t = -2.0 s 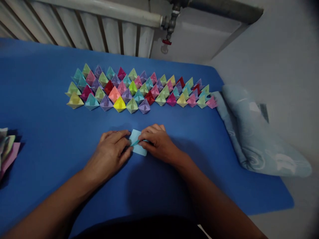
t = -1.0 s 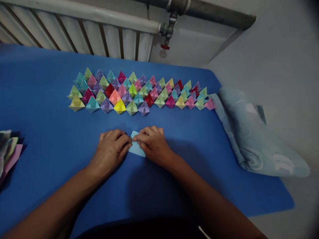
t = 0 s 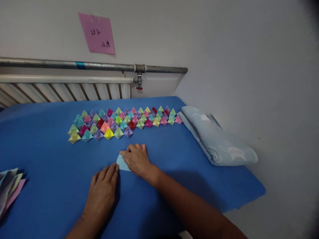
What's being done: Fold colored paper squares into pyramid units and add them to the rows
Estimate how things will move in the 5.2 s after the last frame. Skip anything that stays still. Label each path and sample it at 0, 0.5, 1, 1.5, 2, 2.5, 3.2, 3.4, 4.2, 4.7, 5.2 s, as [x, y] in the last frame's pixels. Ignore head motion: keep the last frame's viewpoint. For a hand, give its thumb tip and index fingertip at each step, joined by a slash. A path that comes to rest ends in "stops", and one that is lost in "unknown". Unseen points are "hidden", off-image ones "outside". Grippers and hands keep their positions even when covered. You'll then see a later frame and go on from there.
light blue folded paper: [123, 163] [124, 161] [126, 160] [125, 140] [128, 149] [125, 153] [123, 159] [125, 162] [126, 157] stops
left hand: [109, 178]/[119, 166] [117, 160]/[121, 157] [120, 157]/[121, 154] [125, 147]/[117, 148] [124, 147]/[122, 149] [123, 152]/[121, 155] [119, 158]/[121, 159] [118, 165]/[122, 163] [119, 157]/[117, 161] stops
right hand: [123, 157]/[120, 155] [123, 157]/[120, 149] [127, 158]/[125, 145] [130, 142]/[128, 143] [129, 148]/[130, 150] [126, 153]/[130, 156] [126, 157]/[126, 158] [129, 165]/[126, 163] [132, 159]/[134, 162] [132, 158]/[135, 162] [131, 160]/[124, 160]

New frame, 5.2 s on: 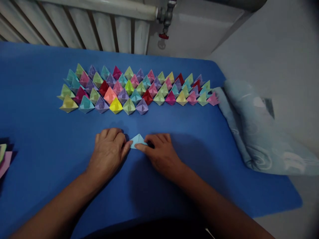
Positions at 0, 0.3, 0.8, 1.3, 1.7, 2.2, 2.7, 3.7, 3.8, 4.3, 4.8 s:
left hand: [132, 141]/[125, 143] [131, 141]/[123, 143] [138, 159]/[139, 148] [139, 160]/[140, 148] [137, 159]/[140, 150] [143, 150]/[142, 147] [145, 159]/[142, 143] [135, 146]/[139, 144] [135, 146]/[138, 144] [136, 145]/[139, 142] [132, 141]/[134, 145]
right hand: [145, 147]/[135, 145] [145, 146]/[136, 142] [146, 147]/[135, 140] [154, 151]/[147, 143] [141, 163]/[140, 148] [149, 156]/[141, 146] unknown

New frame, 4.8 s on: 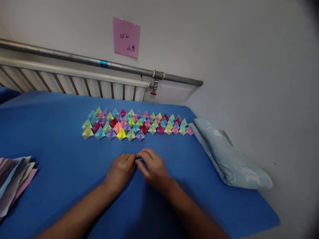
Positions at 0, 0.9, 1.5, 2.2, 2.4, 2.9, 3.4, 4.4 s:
light blue folded paper: [137, 159] [131, 162] [135, 160] [135, 162] [134, 163] [134, 164] [132, 165] [130, 162]
left hand: [134, 159]/[135, 164] [138, 161]/[136, 162] [132, 159]/[134, 155] [132, 157]/[130, 158] [134, 159]/[128, 154] [135, 158]/[132, 156] [133, 156]/[130, 160] [130, 152]/[127, 158]
right hand: [140, 158]/[136, 155] [140, 157]/[139, 157] [139, 160]/[135, 155] [143, 159]/[134, 159] [142, 163]/[135, 161] [135, 158]/[139, 163] [128, 168]/[132, 167] [128, 169]/[131, 173]

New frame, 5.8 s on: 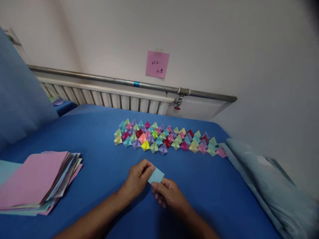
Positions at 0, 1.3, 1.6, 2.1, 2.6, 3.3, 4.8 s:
light blue folded paper: [156, 177] [157, 187] [156, 188] [154, 185] [154, 192] stops
left hand: [155, 166]/[151, 173] [159, 174]/[155, 179] [158, 173]/[154, 179] [157, 173]/[152, 179] [149, 181]/[154, 185] [149, 191]/[155, 190] [151, 189]/[151, 190]
right hand: [150, 181]/[153, 190] [153, 180]/[156, 187] [153, 179]/[158, 187] [156, 178]/[157, 179] [156, 185]/[156, 186] [163, 191]/[157, 191] [161, 189]/[159, 192]

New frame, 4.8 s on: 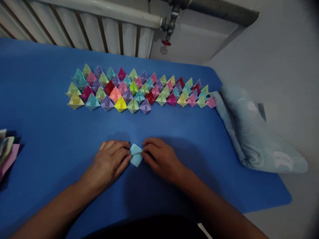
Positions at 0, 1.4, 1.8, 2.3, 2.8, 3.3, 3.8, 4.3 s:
left hand: [131, 155]/[131, 156] [129, 153]/[136, 150] [115, 170]/[128, 160] [134, 151]/[140, 147] [138, 156]/[127, 152] [136, 161]/[133, 153] [133, 153]/[134, 154] [131, 163]/[136, 156]
right hand: [142, 153]/[141, 155] [145, 148]/[146, 151] [146, 148]/[146, 152] [148, 149]/[149, 151] [151, 143]/[150, 148] [138, 157]/[140, 159] [141, 153]/[137, 151] [143, 159]/[139, 156]

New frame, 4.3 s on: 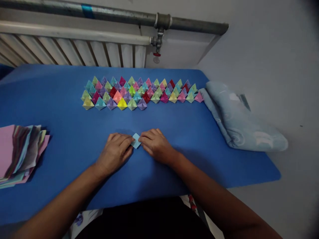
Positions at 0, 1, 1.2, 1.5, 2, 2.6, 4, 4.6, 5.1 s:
light blue folded paper: [136, 141] [137, 138] [137, 138] [138, 138] [139, 138] [139, 136] [130, 123] [129, 125] [133, 127]
left hand: [132, 145]/[136, 141] [135, 137]/[130, 140] [135, 137]/[130, 140] [133, 139]/[137, 137] [135, 141]/[137, 139] [137, 138]/[141, 135] [127, 121]/[127, 121] [131, 127]/[127, 120] [134, 130]/[129, 138]
right hand: [142, 144]/[138, 142] [142, 138]/[144, 141] [142, 138]/[144, 141] [142, 138]/[144, 140] [144, 135]/[143, 134] [143, 121]/[143, 122] [134, 123]/[129, 122] [131, 122]/[132, 123] [133, 122]/[135, 125]

